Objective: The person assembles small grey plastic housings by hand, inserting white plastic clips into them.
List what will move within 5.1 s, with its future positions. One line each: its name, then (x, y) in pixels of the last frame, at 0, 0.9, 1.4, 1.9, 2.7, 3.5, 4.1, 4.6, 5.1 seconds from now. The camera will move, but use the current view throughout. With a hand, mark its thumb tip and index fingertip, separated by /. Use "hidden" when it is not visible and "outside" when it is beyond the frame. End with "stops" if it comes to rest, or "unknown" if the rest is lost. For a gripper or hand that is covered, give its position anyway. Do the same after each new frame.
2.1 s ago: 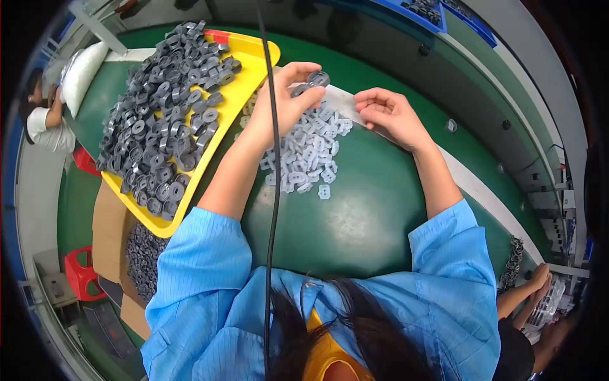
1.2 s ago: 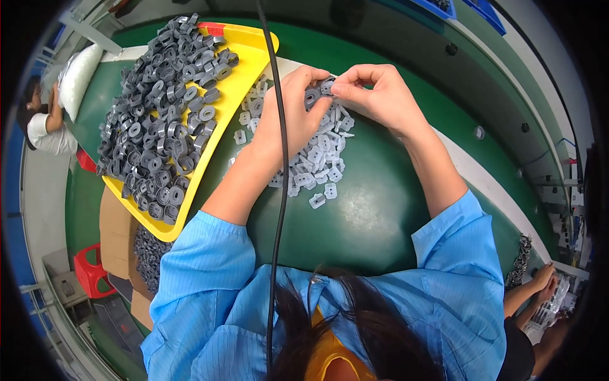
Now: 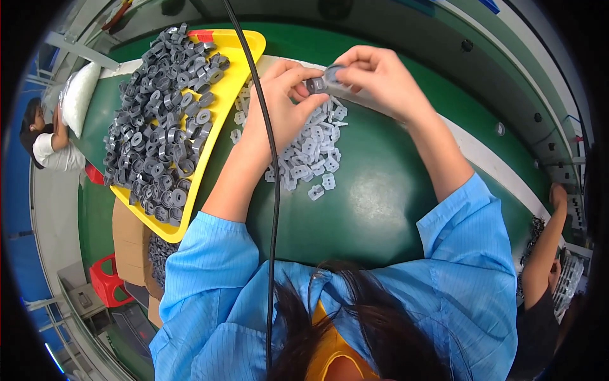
grey plastic housing: (333, 73) (440, 89) stops
grey plastic housing: (315, 85) (324, 83) (326, 96) (361, 67) (446, 91) stops
grey plastic housing: hidden hidden hidden hidden hidden hidden (324, 99) (339, 80) (320, 96)
white plastic clip: hidden hidden hidden hidden (345, 119) (348, 110) (341, 90) (333, 94) (323, 99)
left hand: (318, 99)/(316, 77) (331, 95)/(324, 73) (337, 103)/(338, 79) (298, 80)/(290, 49) (229, 86)/(229, 71) (211, 89)/(208, 84) (325, 112)/(323, 85) (339, 100)/(336, 67) (335, 105)/(326, 75)
right hand: (338, 76)/(337, 73) (330, 84)/(339, 81) (345, 88)/(340, 83) (370, 65)/(364, 57) (353, 122)/(361, 116) (355, 103)/(356, 107) (350, 85)/(345, 90) (345, 86)/(340, 91) (339, 97)/(335, 90)

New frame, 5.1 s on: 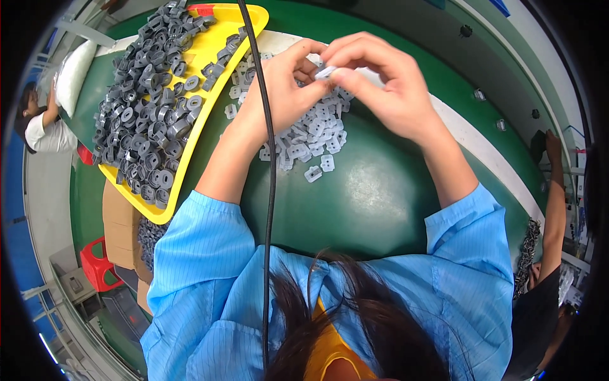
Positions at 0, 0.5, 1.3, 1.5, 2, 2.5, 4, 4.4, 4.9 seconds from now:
grey plastic housing: (322, 72) (326, 66) (337, 63) (342, 66) (353, 53) (400, 49) (450, 82) stops
grey plastic housing: hidden hidden hidden hidden (344, 49) (330, 57) (326, 59) (350, 76) (376, 57)
grey plastic housing: hidden hidden hidden hidden (325, 77) (416, 183) stops
grey plastic housing: hidden hidden hidden hidden (316, 88) (311, 88) (324, 93) (318, 104) (297, 84)
white plastic clip: (325, 72) (334, 60) hidden hidden hidden hidden hidden hidden hidden
left hand: (337, 82)/(329, 51) (340, 87)/(331, 71) (344, 92)/(335, 57) (344, 85)/(338, 51) (330, 49)/(325, 43) (319, 47)/(321, 54) (318, 42)/(330, 57) (333, 54)/(331, 69) (350, 69)/(339, 58)
right hand: (343, 71)/(339, 64) (352, 58)/(349, 49) (349, 69)/(348, 61) (350, 67)/(351, 61) (349, 60)/(352, 45) (395, 49)/(402, 43) (336, 59)/(337, 56) (337, 67)/(336, 60) (357, 53)/(359, 49)

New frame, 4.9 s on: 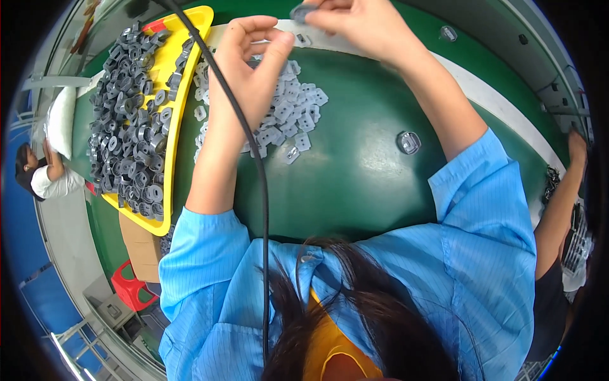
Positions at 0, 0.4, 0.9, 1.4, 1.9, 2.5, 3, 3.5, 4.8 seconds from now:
grey plastic housing: (303, 13) (359, 2) (406, 10) stops
grey plastic housing: (408, 143) (402, 181) (391, 223) (323, 54) (280, 32) (274, 37) (295, 51) (310, 16) hidden
grey plastic housing: (252, 69) (231, 60) (231, 60) (231, 60) (245, 58) (262, 57) (281, 60) (274, 55) (276, 27)
grey plastic housing: hidden hidden hidden hidden hidden hidden hidden (265, 65) (260, 45)
white plastic clip: (304, 39) (304, 39) (304, 39) (310, 11) (289, 28) (295, 40) (300, 51) hidden hidden
left hand: (299, 38)/(289, 30) (391, 150)/(412, 129) (381, 214)/(409, 193) (329, 74)/(324, 42) (299, 46)/(280, 26) (296, 45)/(277, 23) (308, 65)/(301, 35) (292, 57)/(286, 26) (281, 42)/(271, 20)
right hand: (310, 20)/(313, 15) outside (311, 34)/(308, 25) (318, 9)/(313, 10) (293, 23)/(297, 26) (284, 35)/(291, 35) (310, 52)/(305, 47) (322, 15)/(322, 11) (321, 50)/(336, 48)

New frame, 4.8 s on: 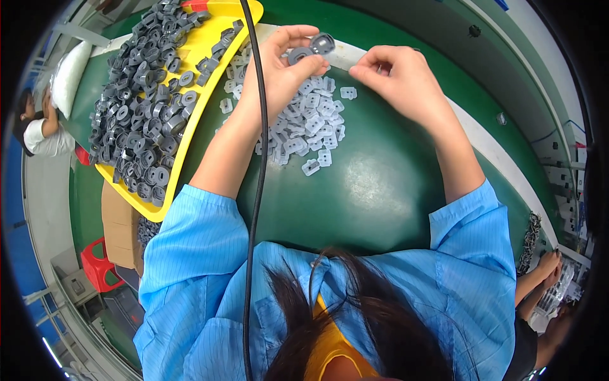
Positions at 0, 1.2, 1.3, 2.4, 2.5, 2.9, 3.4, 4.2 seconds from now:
grey plastic housing: (323, 44) (345, 66) (350, 57) (425, 49) stops
grey plastic housing: (300, 55) (320, 69) (323, 52) (319, 54) (326, 56) (332, 60) (352, 79) (409, 43)
white plastic clip: (348, 92) (348, 92) (348, 92) (353, 107) (343, 74) (336, 58) (354, 79) hidden
left hand: (322, 58)/(315, 34) (339, 76)/(334, 45) (335, 62)/(327, 41) (332, 69)/(324, 41) (337, 71)/(327, 42) (342, 72)/(329, 50) (349, 89)/(353, 65) (284, 66)/(285, 46)
right hand: (355, 75)/(368, 76) (350, 62)/(344, 51) (354, 59)/(351, 45) (361, 103)/(359, 94) (355, 77)/(356, 72) (343, 58)/(346, 49) (357, 78)/(359, 75) (387, 43)/(389, 36)

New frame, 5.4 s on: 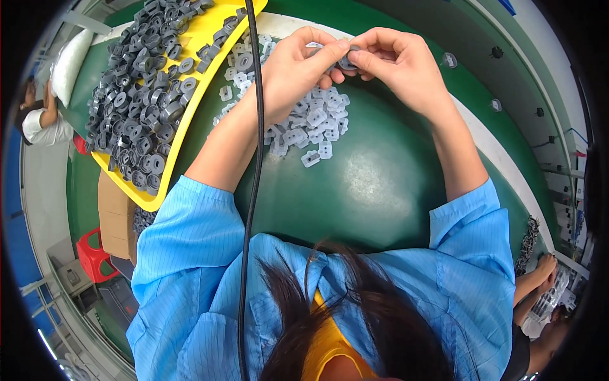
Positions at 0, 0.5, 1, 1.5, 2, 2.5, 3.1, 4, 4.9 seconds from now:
grey plastic housing: (349, 59) (348, 35) hidden hidden hidden (505, 141) stops
grey plastic housing: hidden (323, 32) (300, 35) (334, 57) (338, 58) (350, 69) (426, 39) (485, 80) (485, 80)
grey plastic housing: hidden hidden hidden hidden hidden hidden hidden (346, 45) (349, 65)
grey plastic housing: hidden hidden hidden hidden hidden hidden hidden (333, 58) (333, 74)
white plastic clip: hidden hidden hidden (348, 51) (352, 60) (356, 69) hidden hidden hidden
left hand: (346, 47)/(340, 52) (317, 22)/(326, 27) (321, 47)/(313, 26) (340, 72)/(332, 48) (350, 73)/(348, 48) (361, 85)/(363, 61) (242, 41)/(221, 27) (346, 76)/(334, 55) (353, 85)/(344, 65)
right hand: (351, 59)/(347, 52) (356, 41)/(357, 29) (355, 70)/(371, 70) (355, 61)/(358, 56) (354, 59)/(356, 52) (361, 70)/(354, 57) (408, 33)/(408, 20) (356, 47)/(361, 42) (354, 64)/(360, 50)

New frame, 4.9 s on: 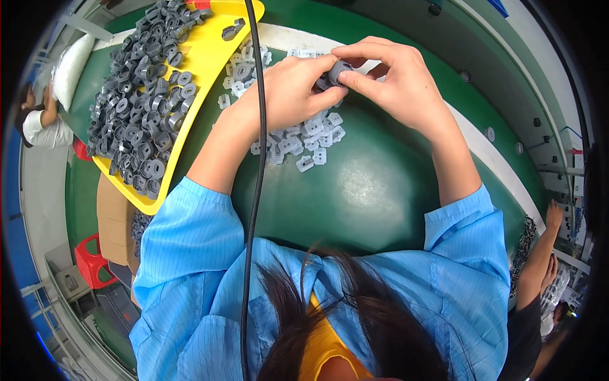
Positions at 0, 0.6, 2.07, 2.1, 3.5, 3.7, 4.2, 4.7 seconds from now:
grey plastic housing: (340, 73) (378, 42) (449, 75) stops
grey plastic housing: (324, 82) (306, 46) (347, 61) (346, 62) (423, 54) stops
grey plastic housing: hidden hidden (325, 63) (323, 60) (333, 65) (334, 66) (345, 73) (346, 67)
left hand: (344, 92)/(335, 74) (322, 65)/(318, 47) (335, 76)/(329, 60) (335, 69)/(326, 53) (344, 81)/(338, 52) (344, 80)/(339, 51) (344, 88)/(354, 62) (348, 82)/(357, 54)
right hand: (343, 72)/(350, 58) (379, 47)/(380, 40) (350, 68)/(349, 59) (350, 68)/(349, 58) (346, 69)/(351, 56) (343, 67)/(353, 51) (352, 79)/(348, 72) (350, 66)/(346, 59)

